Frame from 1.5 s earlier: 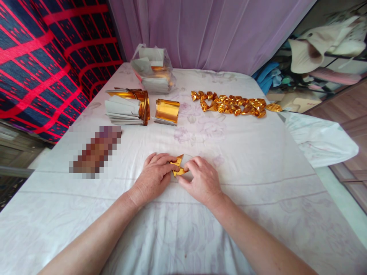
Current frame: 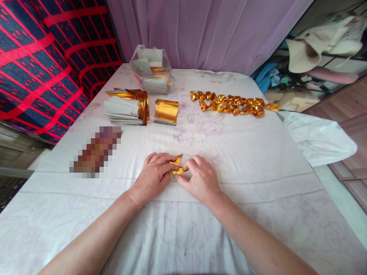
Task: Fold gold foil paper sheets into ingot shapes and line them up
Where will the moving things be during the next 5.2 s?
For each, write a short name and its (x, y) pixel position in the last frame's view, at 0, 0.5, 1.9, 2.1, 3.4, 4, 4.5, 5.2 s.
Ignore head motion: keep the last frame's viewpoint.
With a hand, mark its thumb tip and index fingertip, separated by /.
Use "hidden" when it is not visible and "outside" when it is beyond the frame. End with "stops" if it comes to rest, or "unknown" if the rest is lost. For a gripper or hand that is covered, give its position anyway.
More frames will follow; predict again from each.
left hand: (166, 171)/(180, 170) (177, 178)/(179, 171) (176, 172)/(178, 168) (172, 171)/(178, 170) (173, 174)/(171, 175) (172, 172)/(170, 174) (172, 170)/(170, 173) (174, 172)/(174, 173)
right hand: (180, 173)/(185, 171) (199, 163)/(193, 158) (187, 169)/(183, 172) (185, 171)/(181, 172) (185, 172)/(183, 174) (185, 171)/(185, 174) stops

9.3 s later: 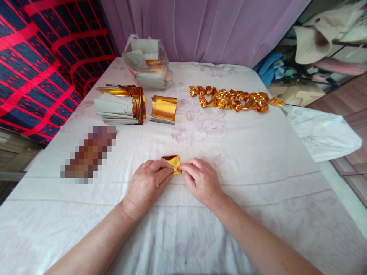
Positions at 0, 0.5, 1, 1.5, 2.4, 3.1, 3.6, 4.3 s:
left hand: (171, 174)/(173, 171) (172, 175)/(174, 172) (171, 172)/(172, 169) (167, 171)/(173, 170) (157, 169)/(164, 166) (159, 170)/(166, 169) (164, 172)/(169, 168) (163, 173)/(167, 168)
right hand: (186, 170)/(178, 170) (181, 171)/(179, 170) (179, 171)/(179, 169) (179, 170)/(178, 169) (180, 170)/(179, 168) (169, 172)/(178, 166) (177, 173)/(175, 171) (180, 173)/(174, 170)

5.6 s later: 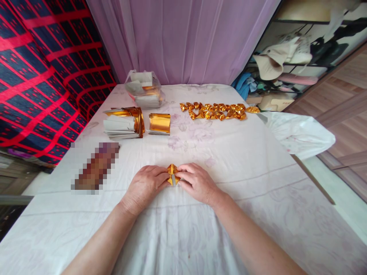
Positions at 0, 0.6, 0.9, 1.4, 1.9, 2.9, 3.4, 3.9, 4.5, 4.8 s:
gold foil paper piece: (173, 175) (173, 171) (173, 169) (172, 170) (173, 168) (173, 168) (173, 168) (172, 169) (168, 170) (165, 171)
left hand: (172, 182)/(170, 176) (170, 178)/(169, 175) (167, 177)/(167, 174) (165, 171)/(164, 173) (166, 170)/(163, 174) (166, 170)/(169, 169) (165, 170)/(168, 169) (162, 172)/(168, 170) (160, 172)/(163, 169) (159, 173)/(160, 170)
right hand: (179, 180)/(174, 178) (181, 177)/(175, 173) (181, 175)/(177, 175) (181, 170)/(181, 173) (180, 168)/(183, 172) (182, 169)/(177, 169) (173, 171)/(177, 170) (181, 168)/(177, 170) (173, 165)/(168, 167) (170, 169)/(169, 167)

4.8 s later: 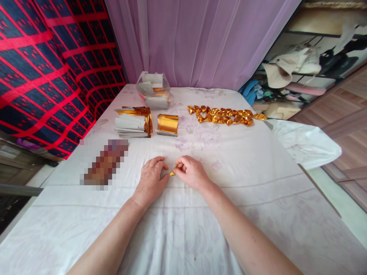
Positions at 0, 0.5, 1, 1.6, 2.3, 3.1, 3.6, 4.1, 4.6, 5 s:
gold foil paper piece: (171, 171) (172, 173) (175, 171) (177, 169) (181, 168) (186, 177) (188, 175) (187, 175) (184, 173) (186, 169)
left hand: (165, 173)/(167, 170) (165, 174)/(168, 170) (166, 174)/(175, 170) (166, 174)/(176, 170) (172, 176)/(178, 171) (188, 195)/(189, 182) (188, 195)/(188, 183) (185, 190)/(185, 177) (180, 182)/(184, 173) (179, 175)/(185, 170)
right hand: (176, 170)/(175, 167) (177, 168)/(177, 167) (179, 165)/(178, 164) (182, 162)/(178, 160) (190, 171)/(186, 171) (187, 167)/(190, 169) (195, 164)/(192, 164) (199, 171)/(190, 167) (192, 168)/(188, 168) (194, 166)/(189, 167)

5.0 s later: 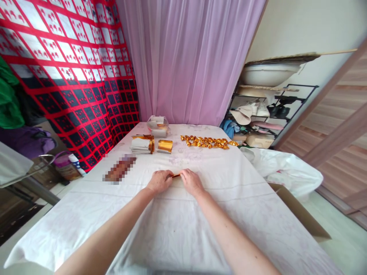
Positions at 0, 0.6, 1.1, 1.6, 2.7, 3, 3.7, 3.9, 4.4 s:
gold foil paper piece: (176, 176) (180, 166) (179, 165) (179, 166) (178, 166) (179, 166) stops
left hand: (170, 178)/(175, 177) (175, 167)/(176, 168) (174, 166)/(175, 166) (174, 167)/(174, 166) (174, 167)/(174, 166) (175, 166)/(175, 168) (175, 167)/(175, 170) stops
right hand: (182, 174)/(179, 175) (186, 167)/(183, 167) (185, 167)/(183, 165) (184, 168)/(183, 167) (184, 168)/(182, 168) (185, 167)/(183, 167) (186, 167)/(185, 171) stops

